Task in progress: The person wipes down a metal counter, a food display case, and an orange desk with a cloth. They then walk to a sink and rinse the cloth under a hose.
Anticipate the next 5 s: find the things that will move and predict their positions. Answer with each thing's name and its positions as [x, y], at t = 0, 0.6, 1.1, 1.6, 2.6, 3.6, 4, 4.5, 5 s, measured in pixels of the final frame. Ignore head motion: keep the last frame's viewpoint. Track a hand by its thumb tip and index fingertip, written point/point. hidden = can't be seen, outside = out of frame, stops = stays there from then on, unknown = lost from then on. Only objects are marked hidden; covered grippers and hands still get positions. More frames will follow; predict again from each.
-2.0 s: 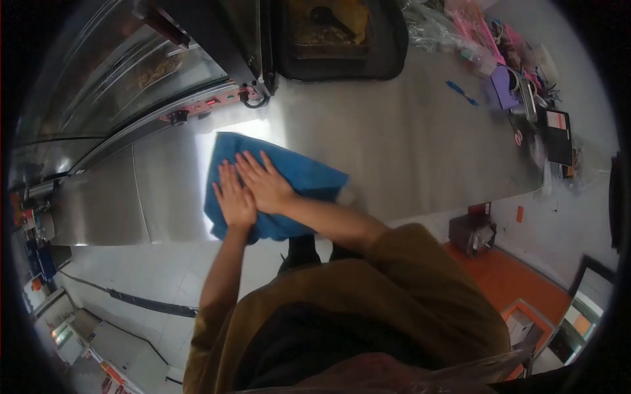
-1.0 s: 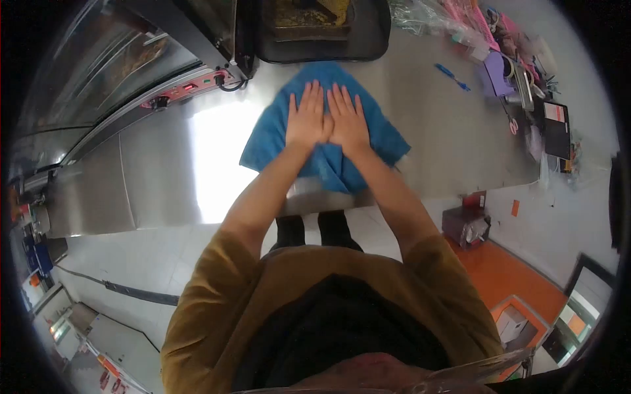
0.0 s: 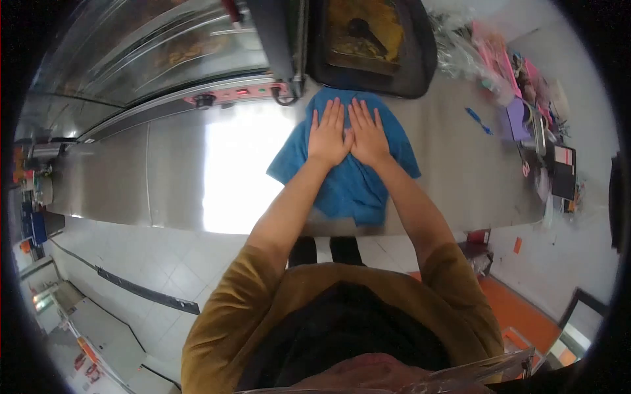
blue cleaning cloth: [347, 156] [218, 177] [427, 194] [422, 161] [366, 197] [428, 175] [424, 222] [426, 199] [441, 201]
left hand: [348, 131]/[340, 105] [193, 179]/[176, 168] [424, 200]/[412, 177] [412, 138]/[399, 115] [361, 202]/[340, 184] [420, 156]/[413, 130] [428, 248]/[422, 224] [426, 202]/[415, 180] [448, 212]/[443, 188]
right hand: [348, 129]/[351, 105] [194, 182]/[186, 162] [430, 203]/[428, 179] [415, 140]/[411, 117] [354, 210]/[344, 187] [425, 161]/[426, 136] [431, 249]/[430, 230] [429, 204]/[425, 184] [448, 214]/[451, 194]

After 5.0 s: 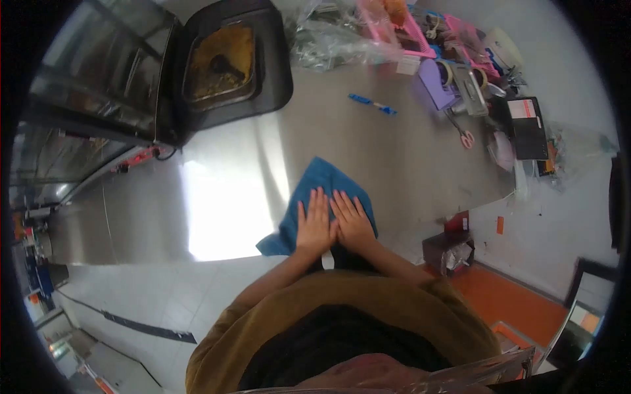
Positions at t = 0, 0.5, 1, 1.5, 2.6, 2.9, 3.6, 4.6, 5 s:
blue cleaning cloth: [320, 209] [345, 137] [404, 147] [480, 178] [360, 229] [361, 286] outside [469, 385] [466, 366]
left hand: [334, 219]/[322, 194] [340, 112]/[321, 99] [404, 140]/[389, 121] [495, 185]/[495, 169] [359, 236]/[373, 216] [375, 298]/[402, 299] outside [461, 374]/[465, 374] [463, 365]/[474, 359]
right hand: [335, 221]/[332, 198] [341, 117]/[332, 98] [405, 141]/[397, 122] [491, 185]/[493, 173] [382, 232]/[391, 226] [373, 305]/[379, 296] outside outside [460, 371]/[470, 367]

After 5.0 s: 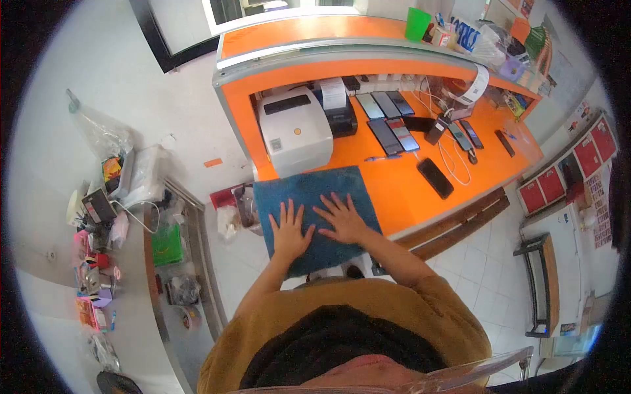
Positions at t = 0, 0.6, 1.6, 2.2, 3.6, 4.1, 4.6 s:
blue cleaning cloth: [315, 217] [312, 215] [301, 239] [392, 211] [371, 192] [361, 167] [363, 197]
blue ballpoint pen: [383, 158] [383, 158] [383, 158] [383, 158] [395, 157] [387, 149] [380, 143]
left hand: [311, 227]/[300, 208] [305, 211]/[292, 196] [300, 259]/[281, 242] [393, 232]/[391, 210] [364, 181]/[356, 166] [353, 151]/[345, 139] [359, 204]/[345, 188]
right hand: [322, 230]/[319, 206] [311, 211]/[304, 195] [294, 257]/[284, 235] [402, 227]/[396, 208] [367, 176]/[362, 161] [357, 147]/[354, 135] [358, 193]/[349, 178]

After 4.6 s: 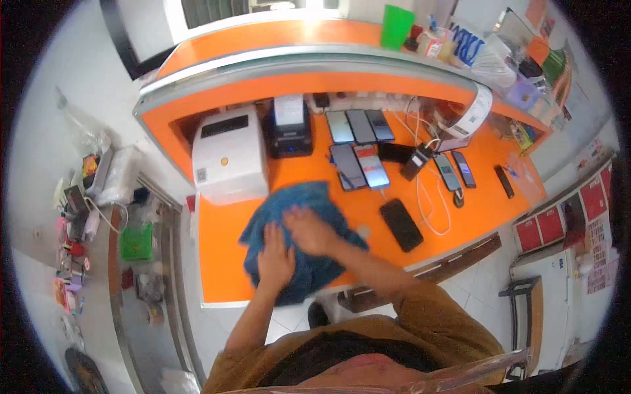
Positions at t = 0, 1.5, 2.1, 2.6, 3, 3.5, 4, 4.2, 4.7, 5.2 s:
blue cleaning cloth: [299, 241] [445, 239] [494, 204] [490, 178] [481, 153] [462, 143] [473, 135] [477, 136] [496, 208] [527, 205]
left hand: [291, 249]/[277, 228] [452, 256]/[444, 242] [495, 203]/[490, 191] [492, 169]/[486, 159] [482, 141]/[474, 134] [504, 169]/[507, 160] [512, 218]/[514, 208] [514, 239]/[517, 229] [536, 287]/[539, 282] [539, 285]/[542, 279]
right hand: [294, 235]/[288, 216] [459, 253]/[454, 241] [497, 202]/[495, 190] [493, 168]/[490, 160] [482, 141]/[479, 134] [459, 113]/[457, 106] [478, 124]/[477, 118] [477, 134]/[475, 127] [497, 213]/[494, 208] [531, 203]/[529, 198]

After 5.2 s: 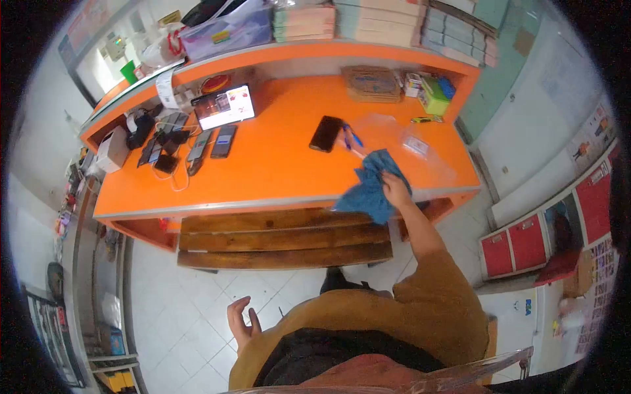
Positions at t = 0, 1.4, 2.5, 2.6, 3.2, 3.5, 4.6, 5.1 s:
blue cleaning cloth: [375, 187] [406, 175] [412, 171] [391, 171] [273, 201] [245, 211] [151, 369] outside
left hand: [250, 310]/[248, 301] [380, 185]/[386, 177] [347, 360]/[345, 364] [345, 357]/[343, 360] [324, 381]/[325, 383] outside outside outside
right hand: [386, 185]/[383, 177] [405, 178]/[397, 173] [412, 173]/[404, 167] [384, 169]/[376, 163] [257, 204]/[247, 199] [235, 214]/[221, 204] [152, 363]/[147, 364] outside

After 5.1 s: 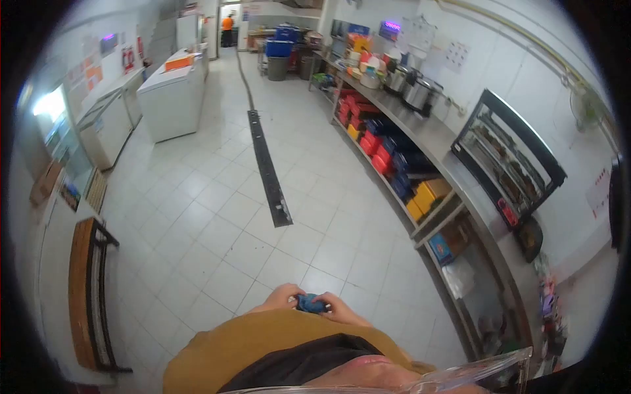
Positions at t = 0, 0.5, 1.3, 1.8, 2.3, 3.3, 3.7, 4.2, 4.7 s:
blue cleaning cloth: [312, 303] [332, 196] [297, 105] [298, 85] [307, 83] [354, 107] [387, 128] [433, 120] [497, 110]
left hand: [299, 301]/[303, 293] [315, 193]/[319, 189] [287, 95]/[287, 94] [287, 82]/[288, 81] [300, 79]/[303, 80] [362, 96]/[357, 103] [389, 120]/[392, 123] [437, 109]/[439, 109] [446, 116]/[448, 116]
right hand: [319, 315]/[312, 300] [343, 200]/[346, 198] [310, 114]/[312, 113] [308, 89]/[311, 89] [311, 86]/[314, 88] [345, 109]/[352, 115] [382, 134]/[386, 141] [427, 131]/[428, 134] [500, 112]/[505, 111]

